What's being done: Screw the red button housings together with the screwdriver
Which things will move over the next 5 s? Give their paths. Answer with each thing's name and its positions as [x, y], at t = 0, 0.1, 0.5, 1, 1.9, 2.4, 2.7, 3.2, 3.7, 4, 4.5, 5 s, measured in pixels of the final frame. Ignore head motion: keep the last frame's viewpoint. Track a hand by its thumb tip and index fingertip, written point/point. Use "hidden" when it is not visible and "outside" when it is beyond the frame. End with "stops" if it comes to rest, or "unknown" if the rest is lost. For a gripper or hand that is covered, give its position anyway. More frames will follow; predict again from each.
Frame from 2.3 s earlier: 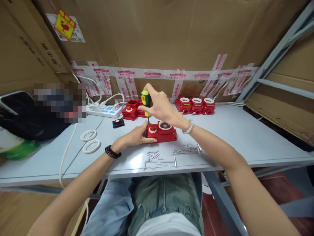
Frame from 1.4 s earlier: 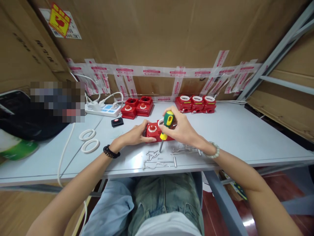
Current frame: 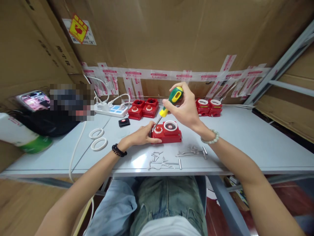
green and yellow screwdriver: [168, 106] [167, 107] [167, 109] [166, 111] [165, 111] [162, 115] [152, 114] stops
left hand: [162, 141]/[158, 127] [162, 141]/[158, 127] [162, 141]/[157, 129] [162, 141]/[157, 129] [161, 141]/[157, 129] [162, 141]/[157, 130] [162, 141]/[160, 129] [162, 141]/[161, 130] [162, 141]/[161, 129] [161, 141]/[161, 129] [161, 134]/[159, 123] [157, 124]/[156, 123]
right hand: [165, 101]/[171, 93] [163, 102]/[170, 94] [163, 106]/[169, 98] [162, 107]/[168, 98] [161, 107]/[167, 99] [156, 113]/[160, 103] [149, 114]/[146, 102] [151, 116]/[143, 102] [150, 118]/[142, 104] [148, 118]/[140, 100] [146, 112]/[148, 103] [149, 112]/[146, 102]

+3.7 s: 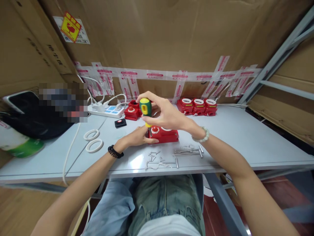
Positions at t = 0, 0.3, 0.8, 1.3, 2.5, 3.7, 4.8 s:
green and yellow screwdriver: [147, 115] [148, 115] [150, 114] [149, 114] [150, 114] [149, 116] [158, 115]
left hand: [158, 141]/[157, 129] [158, 141]/[158, 129] [158, 134]/[156, 123] [154, 124]/[153, 122] [152, 123]/[148, 122] [159, 141]/[158, 130] [159, 141]/[160, 123]
right hand: [145, 118]/[137, 104] [144, 118]/[136, 101] [141, 112]/[144, 103] [145, 112]/[141, 102] [143, 114]/[144, 105] [149, 118]/[139, 107] [151, 112]/[156, 102]

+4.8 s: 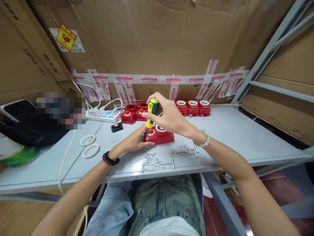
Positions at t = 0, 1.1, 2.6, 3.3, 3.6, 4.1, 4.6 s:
green and yellow screwdriver: [151, 117] [191, 139] [209, 117] [204, 132] [200, 130] [199, 110] [192, 114]
small metal hammer on chain: [186, 150] [186, 150] [190, 115] [191, 136] stops
left hand: [155, 143]/[155, 125] [146, 139]/[146, 119] [183, 137]/[180, 141] [156, 128]/[155, 129] [163, 131]/[166, 125] [165, 127]/[162, 127] [163, 128]/[164, 125]
right hand: [144, 115]/[148, 106] [190, 143]/[189, 143] [204, 120]/[204, 120] [204, 136]/[204, 137] [198, 133]/[195, 131] [192, 96]/[197, 99] [198, 97]/[203, 102]

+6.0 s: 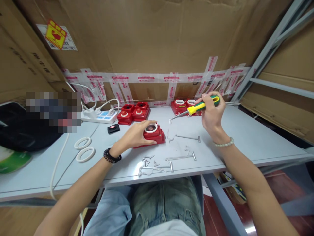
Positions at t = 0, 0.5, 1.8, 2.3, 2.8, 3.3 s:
green and yellow screwdriver: [196, 109] [193, 111] [177, 125] [178, 129] [177, 129] [176, 124]
red button housing with white ring: [150, 135] [148, 125] [145, 133] stops
left hand: [157, 142]/[157, 123] [154, 134]/[149, 110] [154, 137]/[153, 121] [155, 137]/[154, 121] [157, 136]/[160, 134] [157, 136]/[159, 135]
right hand: [203, 93]/[208, 97] [198, 97]/[203, 100] [180, 117]/[187, 124] [179, 120]/[183, 123] [176, 120]/[181, 120] [178, 121]/[181, 124]

